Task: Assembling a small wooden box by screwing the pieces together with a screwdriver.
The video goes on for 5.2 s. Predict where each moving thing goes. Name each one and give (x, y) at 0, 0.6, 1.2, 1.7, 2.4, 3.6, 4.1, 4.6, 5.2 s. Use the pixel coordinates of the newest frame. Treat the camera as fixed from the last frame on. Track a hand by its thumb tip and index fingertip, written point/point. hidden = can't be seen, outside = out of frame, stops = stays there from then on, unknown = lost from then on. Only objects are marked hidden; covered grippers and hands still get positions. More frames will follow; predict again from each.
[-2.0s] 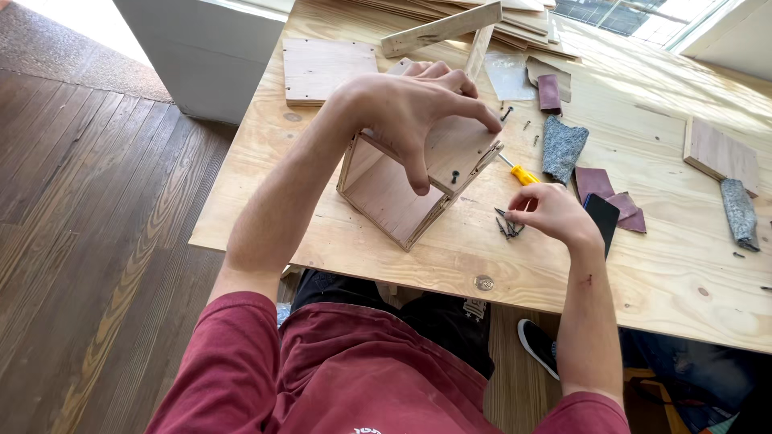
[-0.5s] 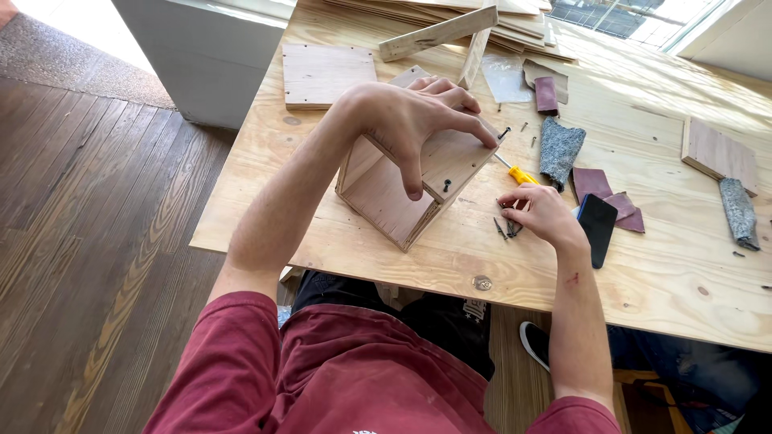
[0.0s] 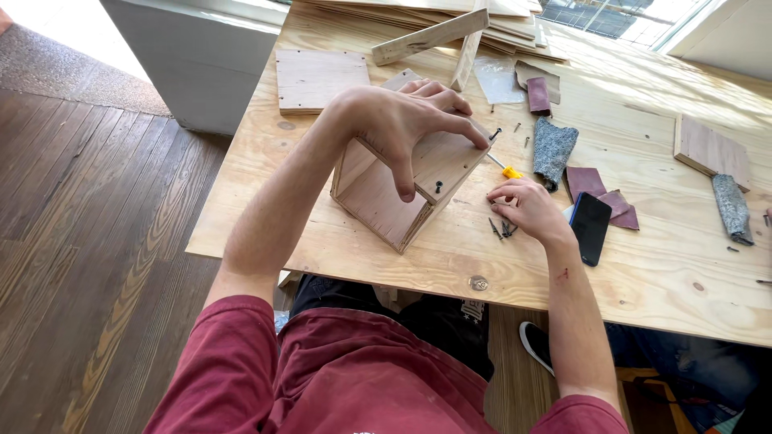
yellow-handled screwdriver: (508, 170) (508, 170) (508, 170) (508, 170) (502, 176) (542, 155) (626, 64) (591, 61) (586, 60)
black screw: hidden (487, 167) (467, 164) (463, 161) (470, 162) stops
left hand: (406, 202)/(484, 152) (405, 205)/(482, 150) (405, 200)/(471, 142) (405, 201)/(470, 143) (404, 204)/(469, 144) (410, 205)/(477, 150) (409, 194)/(485, 141) stops
right hand: (492, 207)/(488, 201) (505, 169)/(495, 167) (471, 158)/(470, 151) (460, 153)/(465, 144) (486, 178)/(484, 165) (556, 150)/(568, 144) (685, 11)/outside (646, 4)/outside (632, 4)/outside

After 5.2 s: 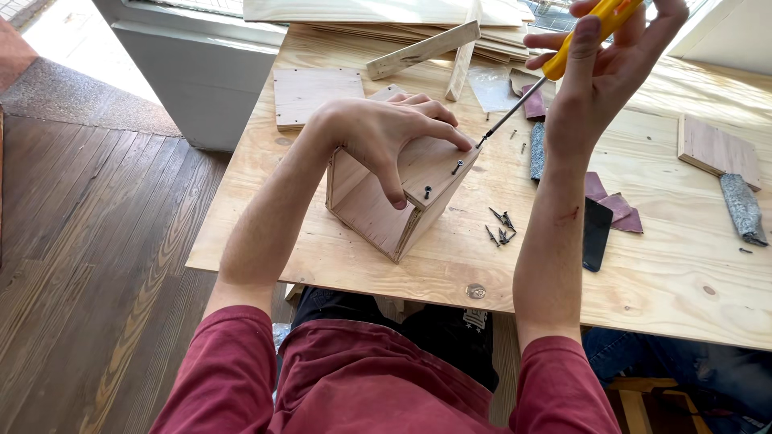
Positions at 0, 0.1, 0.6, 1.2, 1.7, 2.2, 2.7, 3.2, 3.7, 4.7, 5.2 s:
yellow-handled screwdriver: (560, 64) (558, 65) (557, 66) (553, 64) (539, 63) (540, 62) (541, 66) (545, 61) (540, 61) (533, 78) (516, 83)
right hand: (596, 7)/outside (593, 10)/outside (590, 8)/outside (594, 7)/outside (565, 22)/outside (575, 21)/outside (570, 32)/outside (579, 13)/outside (568, 13)/(576, 9) (575, 30)/outside (545, 42)/outside

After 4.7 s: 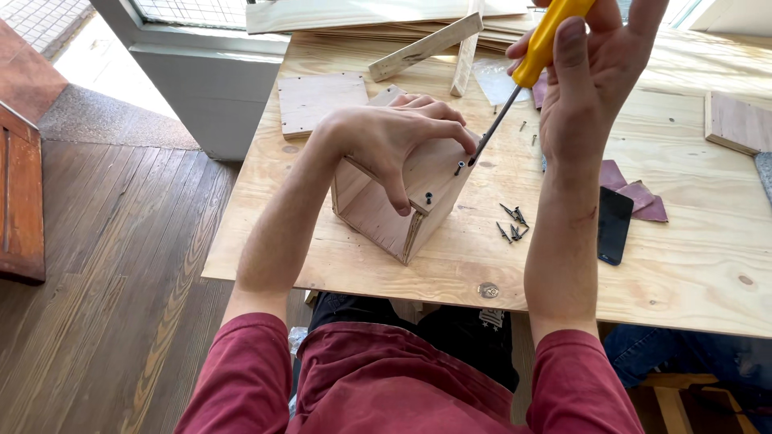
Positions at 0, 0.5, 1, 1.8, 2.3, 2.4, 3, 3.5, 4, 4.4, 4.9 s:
yellow-handled screwdriver: (531, 68) (513, 73) (510, 78) (511, 92) (505, 98) (502, 100) (496, 94) (497, 102) (484, 101) (493, 103) (502, 100)
right hand: (572, 13)/outside (541, 28)/outside (531, 37)/outside (524, 53)/(561, 24) (530, 67)/(553, 26) (516, 67)/(581, 6) (519, 56)/(571, 7) (493, 77)/(559, 1) (493, 74)/(510, 27) (502, 76)/(552, 15) (504, 65)/outside

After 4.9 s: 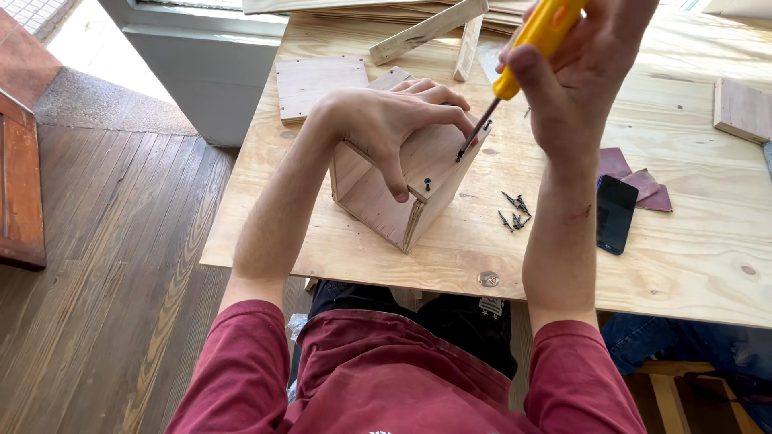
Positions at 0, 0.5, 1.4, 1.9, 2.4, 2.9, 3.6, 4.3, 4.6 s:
left hand: (397, 200)/(473, 143) (398, 202)/(472, 144) (399, 202)/(471, 145) (409, 218)/(468, 147) (410, 214)/(468, 149) (409, 212)/(472, 144) (408, 211)/(468, 143) (410, 210)/(470, 152) (409, 168)/(454, 108)
right hand: (514, 41)/outside (530, 43)/outside (519, 46)/outside (522, 38)/outside (519, 42)/outside (507, 55)/outside (541, 39)/outside (522, 46)/outside (503, 46)/outside

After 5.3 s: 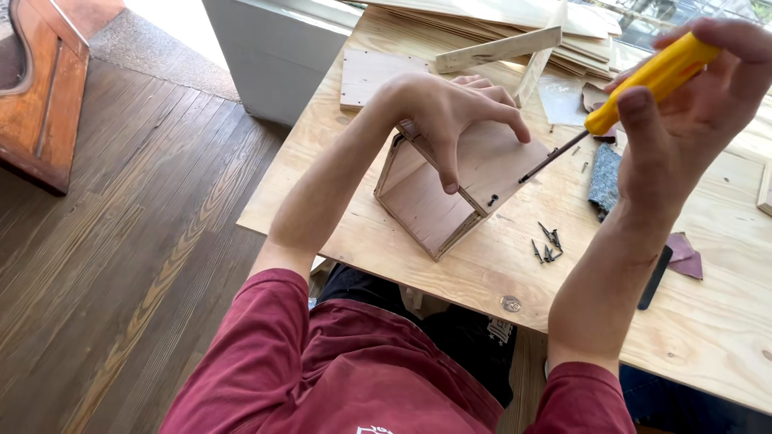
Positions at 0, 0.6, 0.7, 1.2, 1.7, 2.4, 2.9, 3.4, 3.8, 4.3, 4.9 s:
yellow-handled screwdriver: (610, 112) (607, 115) (607, 111) (614, 115) (612, 116) (611, 113) (605, 109) (608, 103) (602, 104) (594, 108) (610, 120)
small wooden box: (454, 181) (463, 186) (464, 184) (465, 185) (468, 184) (470, 183) (467, 185) (461, 183) (456, 184) (455, 183) (449, 185)
left hand: (449, 193)/(524, 148) (464, 223)/(547, 160) (463, 224)/(547, 160) (467, 227)/(550, 159) (468, 228)/(539, 163) (469, 228)/(540, 160) (468, 228)/(549, 164) (466, 224)/(516, 162) (462, 226)/(516, 163) (461, 225)/(513, 165) (461, 226)/(520, 164)
right hand: (634, 83)/(699, 35) (621, 72)/(696, 27) (623, 79)/(707, 40) (635, 84)/(699, 35) (671, 81)/(688, 49) (642, 82)/(708, 53) (627, 74)/(673, 43) (636, 69)/(678, 15) (620, 71)/(675, 15) (600, 79)/(671, 14) (662, 84)/(763, 16)

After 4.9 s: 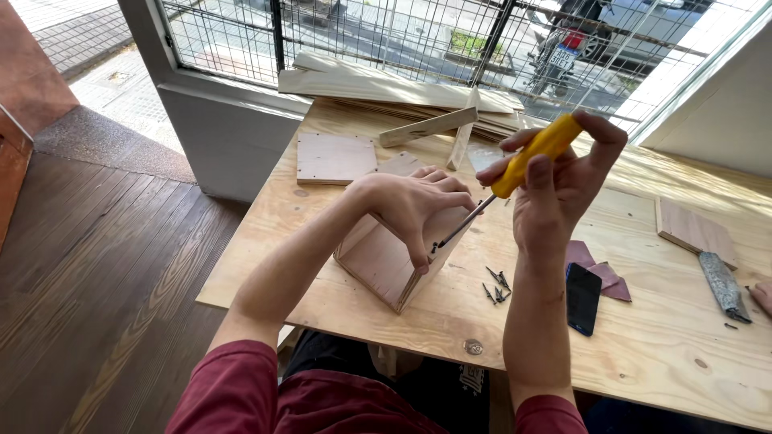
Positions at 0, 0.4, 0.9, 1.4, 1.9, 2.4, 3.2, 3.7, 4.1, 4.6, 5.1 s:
yellow-handled screwdriver: (511, 178) (492, 180) (475, 184) (476, 183) (475, 184) (479, 185) (463, 170) (459, 188) (462, 179) (459, 179) (477, 183)
right hand: (537, 152)/(586, 108) (512, 159)/(556, 112) (478, 163)/(522, 108) (483, 165)/(511, 120) (508, 156)/(517, 113) (492, 167)/(520, 127) (471, 135)/(485, 106) (483, 155)/(498, 122) (460, 142)/(490, 122) (472, 143)/(480, 118) (492, 143)/(494, 114)

